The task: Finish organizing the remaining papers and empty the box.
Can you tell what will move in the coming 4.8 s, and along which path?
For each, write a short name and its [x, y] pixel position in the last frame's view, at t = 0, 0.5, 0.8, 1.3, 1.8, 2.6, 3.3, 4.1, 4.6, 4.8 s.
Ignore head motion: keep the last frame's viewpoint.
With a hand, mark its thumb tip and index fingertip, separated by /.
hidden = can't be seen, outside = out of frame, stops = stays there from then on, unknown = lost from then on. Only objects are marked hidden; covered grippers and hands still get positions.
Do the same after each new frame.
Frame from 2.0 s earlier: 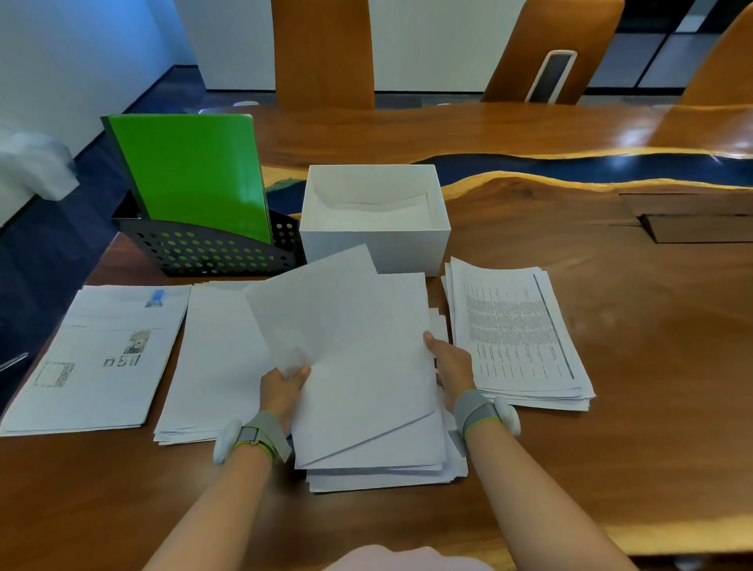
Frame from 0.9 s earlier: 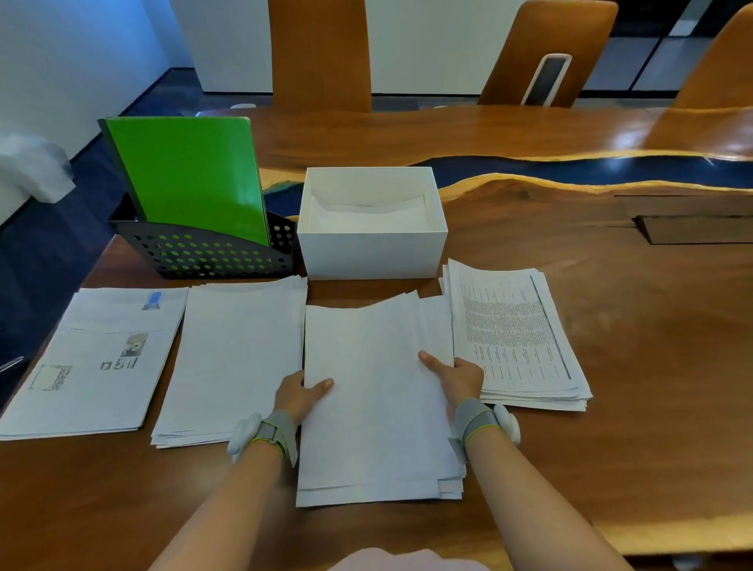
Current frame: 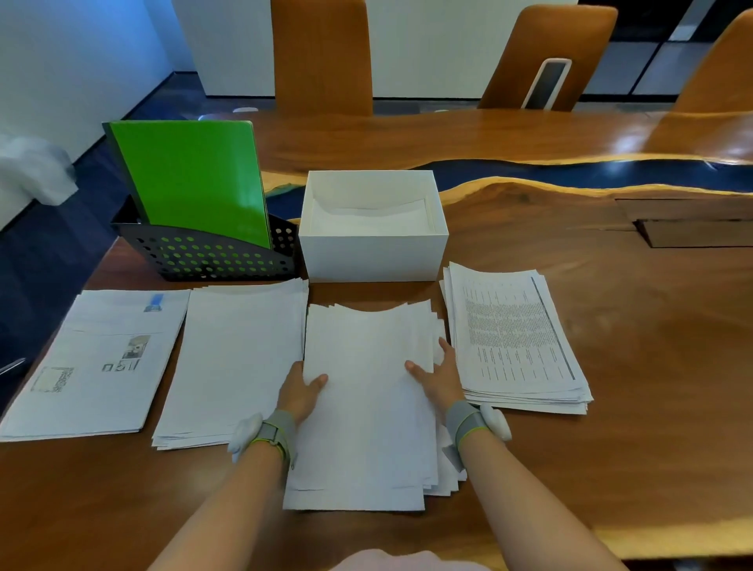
bunch of blank white sheets: [362, 400] [370, 362] [378, 294] [384, 296] [383, 298] [243, 352] [233, 354] stops
sheet with dense printed text: hidden hidden [363, 406] [363, 406] [363, 406] [363, 406] [363, 406] [368, 390] [386, 333] [448, 327]
left hand: [325, 374]/[311, 366] [328, 334]/[300, 324] [351, 305]/[341, 286] [357, 282]/[347, 266] [342, 319]/[339, 314] [204, 349]/[184, 345] [333, 380]/[310, 354] [327, 382]/[317, 386] [345, 326]/[335, 328] [392, 352]/[384, 357]
right hand: [406, 363]/[429, 345] [410, 341]/[411, 327] [406, 297]/[412, 284] [408, 289]/[419, 272] [413, 319]/[421, 313] [339, 422]/[355, 362] [370, 390]/[388, 359] [406, 376]/[411, 357] [432, 346]/[435, 355] [492, 334]/[489, 339]

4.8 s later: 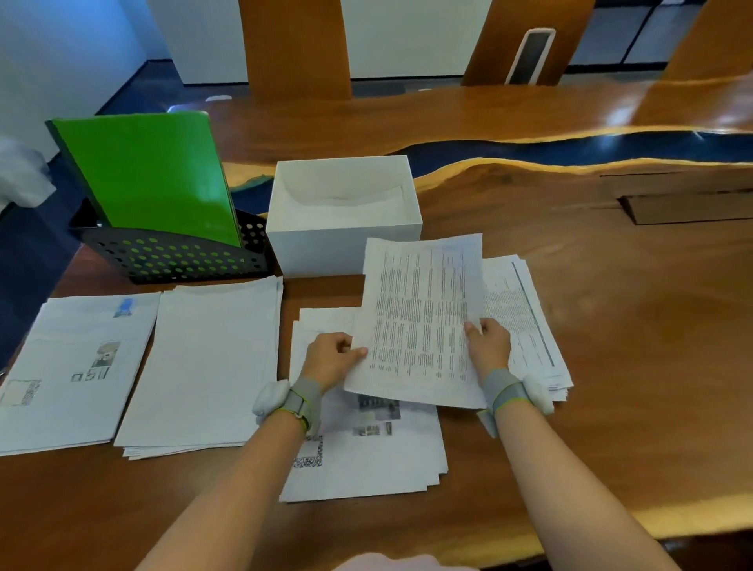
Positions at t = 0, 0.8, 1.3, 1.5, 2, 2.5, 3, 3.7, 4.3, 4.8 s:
sheet with dense printed text: [420, 320] [482, 320] [493, 320] stops
bunch of sheets with blue photo and QR code: [365, 418] [365, 418] [365, 418] [351, 401] [305, 400] [305, 392] [325, 382] [303, 369] [306, 371] [340, 367]
left hand: [365, 349]/[356, 355] [421, 341]/[402, 343] [317, 390]/[293, 377] [316, 391]/[306, 389] [271, 378]/[262, 396] [263, 377]/[258, 393] [295, 369]/[287, 367] [244, 359]/[236, 360] [257, 355]/[252, 354] [306, 348]/[297, 340]
right hand: [468, 324]/[466, 329] [484, 333]/[491, 322] [388, 368]/[391, 352] [373, 387]/[382, 364] [399, 365]/[406, 347] [400, 357]/[401, 366] [403, 343]/[419, 354] [423, 338]/[425, 351] [417, 332]/[420, 352] [409, 305]/[399, 310]

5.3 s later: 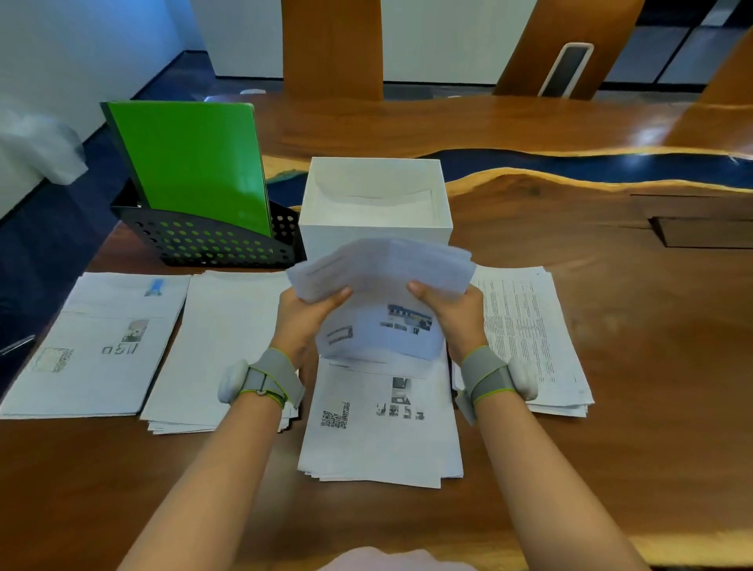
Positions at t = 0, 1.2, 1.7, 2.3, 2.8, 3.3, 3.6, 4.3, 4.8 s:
bunch of sheets with blue photo and QR code: [381, 300] [256, 270] [103, 325] [102, 341] stops
sheet with gray photos and QR code: [381, 406] [381, 406] [381, 406] [381, 406] [381, 406] [372, 387] [362, 382] [320, 350] [338, 361]
bunch of text sheets with black header line: hidden hidden hidden hidden hidden hidden [424, 335] [400, 351] [409, 362]
left hand: [348, 290]/[339, 275] [224, 350]/[224, 353] [93, 394]/[93, 397] [123, 372]/[72, 391] [293, 359]/[293, 354] [337, 371]/[323, 360] [314, 365]/[309, 364] [267, 343]/[268, 362] [291, 354]/[291, 355]
right hand: [410, 288]/[423, 272] [308, 289]/[306, 284] [305, 355]/[305, 356] [314, 366]/[311, 368] [364, 363]/[361, 356] [376, 379]/[384, 360] [403, 361]/[409, 347] [416, 339]/[412, 343] [406, 347]/[435, 329]

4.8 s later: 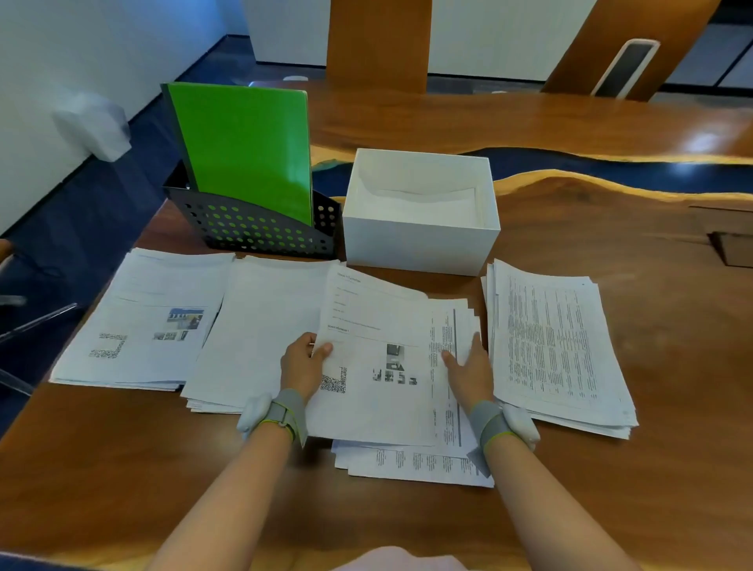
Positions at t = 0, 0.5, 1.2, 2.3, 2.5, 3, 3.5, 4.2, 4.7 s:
sheet with gray photos and QR code: [374, 357] [331, 316] [239, 306] [150, 316] stops
bunch of text sheets with black header line: [447, 365] [391, 373] [391, 373] [391, 373] [391, 373] [398, 369] [400, 367] [402, 370] [399, 339]
left hand: [327, 345]/[328, 346] [259, 305]/[264, 310] [217, 362]/[210, 360] [239, 346]/[221, 337] [311, 353]/[306, 344] [372, 373]/[362, 359] [371, 369]/[353, 353] [361, 362]/[347, 339] [357, 341]/[348, 334]
right hand: [443, 349]/[473, 333] [390, 328]/[386, 329] [307, 319]/[305, 307] [356, 342]/[353, 339] [388, 352]/[387, 346] [413, 372]/[422, 356] [433, 365]/[446, 351] [440, 358]/[439, 363] [453, 328]/[463, 351]

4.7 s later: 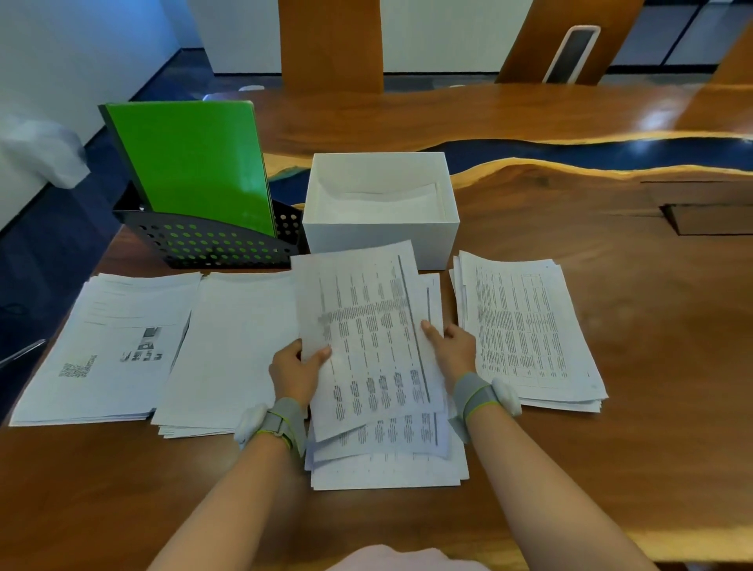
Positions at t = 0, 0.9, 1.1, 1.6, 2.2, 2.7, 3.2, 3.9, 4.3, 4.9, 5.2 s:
bunch of text sheets with black header line: [365, 341] [345, 336] [341, 334] [364, 340] [439, 324] [513, 312] [527, 324] stops
bunch of sheets with faint text: [386, 472] [386, 472] [386, 472] [386, 472] [386, 472] [386, 472] [386, 472] [386, 472] [381, 387] [377, 386] [361, 363]
left hand: [327, 347]/[319, 341] [297, 325]/[287, 328] [295, 324]/[287, 327] [336, 339]/[332, 334] [378, 362]/[378, 362] [458, 356]/[459, 354] [474, 365]/[469, 358] [333, 374]/[316, 360] [325, 359]/[319, 352] [335, 366]/[326, 358] [312, 344]/[310, 351]
right hand: [421, 324]/[432, 346] [443, 318]/[433, 325] [441, 319]/[435, 331] [443, 297]/[421, 305] [490, 309]/[490, 307] [526, 325]/[552, 305] [516, 349]/[522, 338] [405, 384]/[407, 358] [405, 369]/[405, 348] [399, 358]/[399, 344] [418, 341]/[438, 322]

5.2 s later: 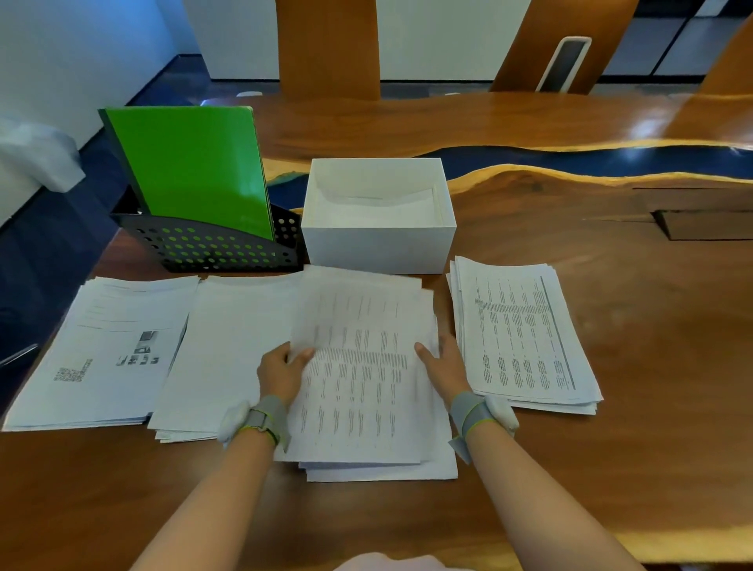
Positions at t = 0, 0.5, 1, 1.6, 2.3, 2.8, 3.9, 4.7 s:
bunch of sheets with faint text: [360, 365] [356, 355] [369, 364] [370, 365] [330, 361] [352, 352] [507, 331] [523, 334]
blank white sheet: hidden [380, 467] [380, 467] [380, 467] [421, 376] [388, 391] stops
left hand: [311, 347]/[308, 354] [281, 338]/[282, 347] [324, 346]/[312, 338] [324, 344]/[320, 338] [283, 340]/[278, 343] [304, 333]/[299, 328] [454, 361]/[449, 367] [347, 362]/[334, 347]
right hand: [416, 344]/[436, 325] [443, 339]/[458, 349] [425, 333]/[435, 345] [426, 327]/[443, 344] [446, 330]/[435, 338] [440, 328]/[439, 323] [550, 318]/[570, 311] [452, 347]/[447, 336]

